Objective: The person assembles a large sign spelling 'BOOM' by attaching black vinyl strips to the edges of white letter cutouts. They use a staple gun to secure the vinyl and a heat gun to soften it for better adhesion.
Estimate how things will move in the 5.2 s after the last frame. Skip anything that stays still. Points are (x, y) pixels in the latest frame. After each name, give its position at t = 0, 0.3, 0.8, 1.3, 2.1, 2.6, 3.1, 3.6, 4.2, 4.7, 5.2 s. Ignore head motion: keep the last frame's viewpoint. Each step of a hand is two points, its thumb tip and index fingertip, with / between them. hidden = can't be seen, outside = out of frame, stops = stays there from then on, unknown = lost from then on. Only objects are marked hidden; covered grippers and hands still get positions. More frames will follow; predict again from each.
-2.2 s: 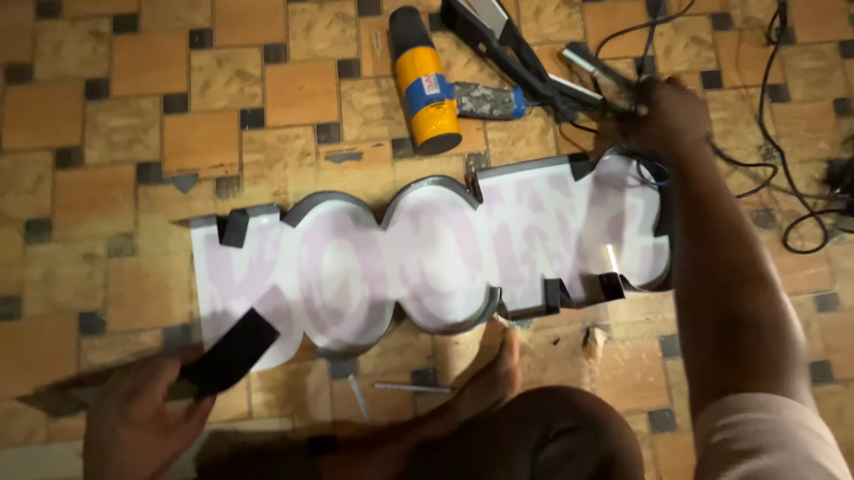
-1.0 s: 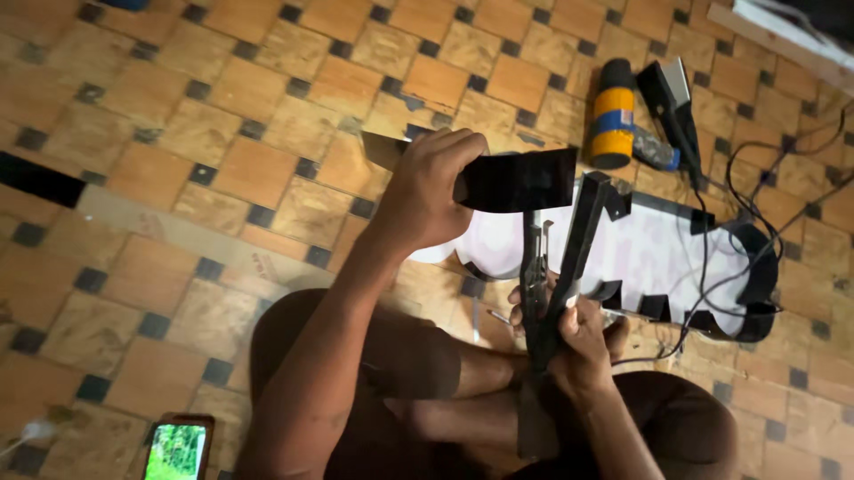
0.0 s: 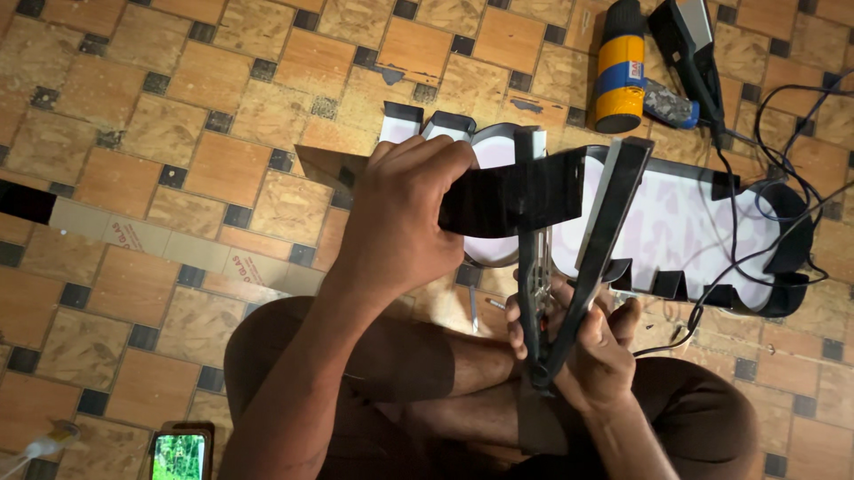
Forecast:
glossy black plastic strip: (474, 203) (475, 205) (478, 205) (468, 212) (481, 213) (491, 213) (495, 211) stops
left hand: (466, 210)/(465, 186) (459, 216)/(468, 177) (450, 222)/(471, 167) (453, 221)/(456, 192) (447, 218)/(467, 178) (452, 223)/(479, 171) (456, 227)/(481, 173) (459, 222)/(485, 172) (460, 216)/(489, 174) (457, 216)/(485, 169) (457, 214)/(487, 166)
right hand: (602, 319)/(532, 278) (586, 319)/(530, 292) (583, 327)/(532, 300) (612, 322)/(548, 273) (593, 311)/(534, 286) (593, 310)/(536, 280) (592, 308)/(538, 275) (595, 312)/(542, 279) (595, 308)/(542, 272) (591, 307)/(539, 272) (586, 301)/(538, 281)

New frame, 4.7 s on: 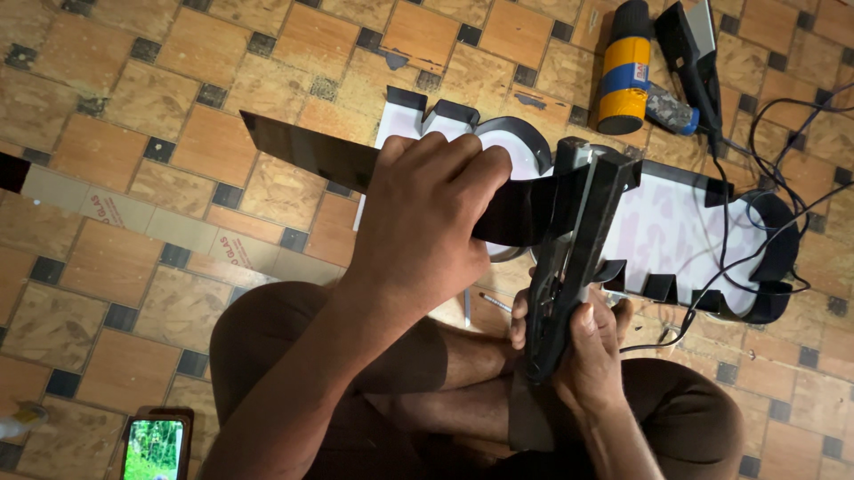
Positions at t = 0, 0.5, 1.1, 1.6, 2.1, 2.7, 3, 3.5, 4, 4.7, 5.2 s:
glossy black plastic strip: (503, 213) (503, 213) (475, 185) (428, 139) (369, 80) (389, 110) (376, 149) (380, 154) (376, 153) (369, 153) (376, 145)
slim black hair straightener: (570, 261) (569, 261) (537, 254) (517, 267) (521, 250) (524, 270) (516, 300) (512, 293) (509, 299) (503, 301) (499, 286)
left hand: (462, 219)/(491, 174) (461, 216)/(494, 171) (519, 218)/(510, 114) (585, 93)/(508, 151) (540, 57)/(511, 128) (575, 121)/(530, 170) (544, 112)/(505, 181) (555, 102)/(512, 167) (546, 106)/(501, 173) (535, 110)/(494, 168) (538, 107)/(496, 164)
right hand: (590, 312)/(539, 275) (585, 306)/(538, 285) (541, 294)/(524, 266) (509, 295)/(526, 254) (505, 282)/(537, 230) (493, 265)/(511, 228) (490, 262)/(490, 226) (499, 250)/(497, 212) (490, 256)/(489, 206) (480, 259)/(479, 212) (482, 241)/(480, 206)

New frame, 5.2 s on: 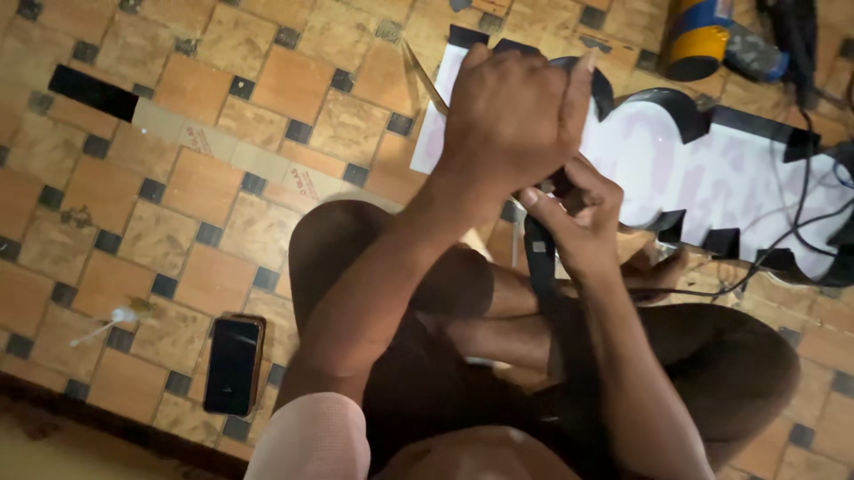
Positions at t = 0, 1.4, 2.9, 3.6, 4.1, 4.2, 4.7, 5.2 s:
glossy black plastic strip: (439, 103) (486, 69) (550, 134) (511, 153) stops
slim black hair straightener: (536, 235) (574, 221) (599, 208) (582, 224) stops
left hand: (586, 70)/(543, 124) (653, 43)/(594, 87) (534, 119)/(535, 28) (478, 156)/(491, 114) (477, 152)/(489, 114) (477, 153)/(489, 114) (485, 151)/(491, 113) (487, 150)/(491, 114)
right hand: (525, 193)/(526, 163) (560, 173)/(569, 169) (592, 176)/(591, 154) (578, 207)/(563, 177) (577, 213)/(559, 182) stops

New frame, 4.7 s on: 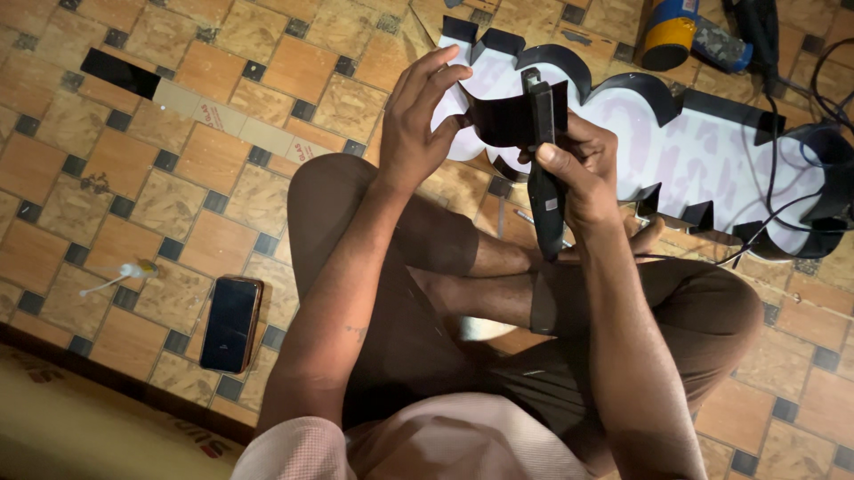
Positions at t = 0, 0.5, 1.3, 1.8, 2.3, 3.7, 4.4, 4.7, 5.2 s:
glossy black plastic strip: (484, 119) (484, 119) (482, 117) (482, 117) (482, 116) (467, 58) (486, 96) (475, 91) (474, 107)
slim black hair straightener: (542, 171) (542, 171) (540, 168) (540, 168) (541, 165) (817, 108) (740, 149) (733, 128) (733, 128)
left hand: (464, 114)/(467, 71) (465, 114)/(467, 73) (458, 114)/(464, 73) (460, 115)/(464, 73) (455, 115)/(463, 72) (448, 91)/(439, 35) (477, 102)/(492, 70) (479, 101)/(497, 82) (472, 113)/(508, 96)
right hand: (537, 154)/(527, 137) (538, 153)/(527, 136) (536, 150)/(525, 131) (533, 152)/(524, 135) (536, 150)/(523, 130) (735, 130)/(784, 52) (634, 162)/(640, 124) (609, 132)/(613, 108) (608, 138)/(625, 133)

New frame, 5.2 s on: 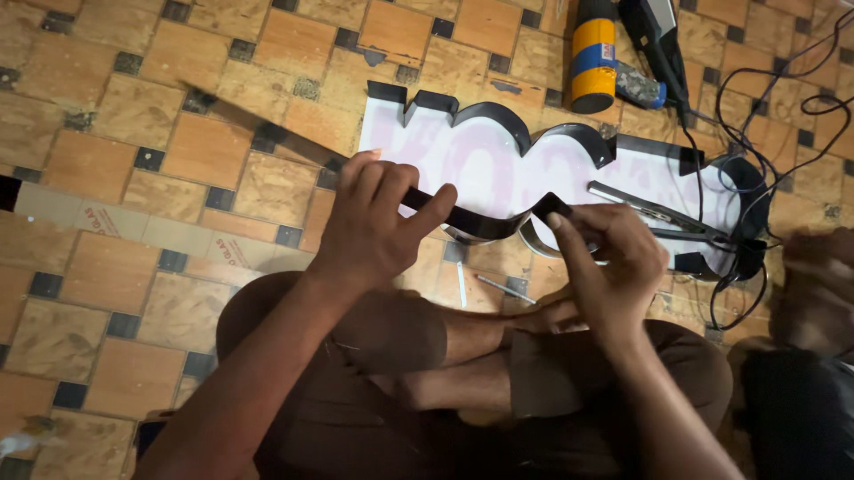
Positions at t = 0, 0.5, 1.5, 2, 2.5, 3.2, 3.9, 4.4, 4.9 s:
glossy black plastic strip: (414, 199) (434, 225) (383, 233) (391, 233) (388, 235) (388, 237) (388, 237) (335, 257) (346, 245)
left hand: (413, 204)/(450, 189) (443, 219)/(461, 213) (350, 232)/(363, 226) (361, 236)/(364, 232) (356, 238)/(362, 233) (355, 240)/(362, 234) (359, 240)/(365, 234) (385, 277)/(391, 262) (395, 267)/(416, 243)
right hand: (556, 220)/(572, 215) (550, 232)/(559, 220) (462, 215)/(466, 212) (462, 223)/(458, 215) (461, 217)/(458, 219) (457, 223)/(461, 208) (457, 224)/(454, 208) (504, 273)/(504, 237) (513, 281)/(516, 236)

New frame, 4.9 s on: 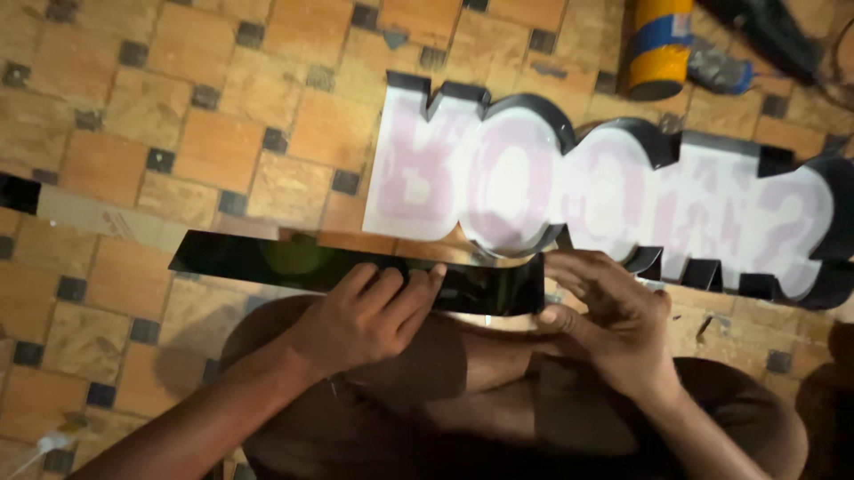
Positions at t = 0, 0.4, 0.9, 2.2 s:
glossy black plastic strip: (358, 264) (373, 264) (374, 265) (320, 224)
left hand: (412, 289)/(435, 264) (418, 292)/(440, 269) (415, 292)/(439, 272) (382, 224)/(386, 229)
right hand: (546, 309)/(552, 256) (557, 323)/(566, 262) (557, 329)/(573, 269) (480, 225)/(480, 219)

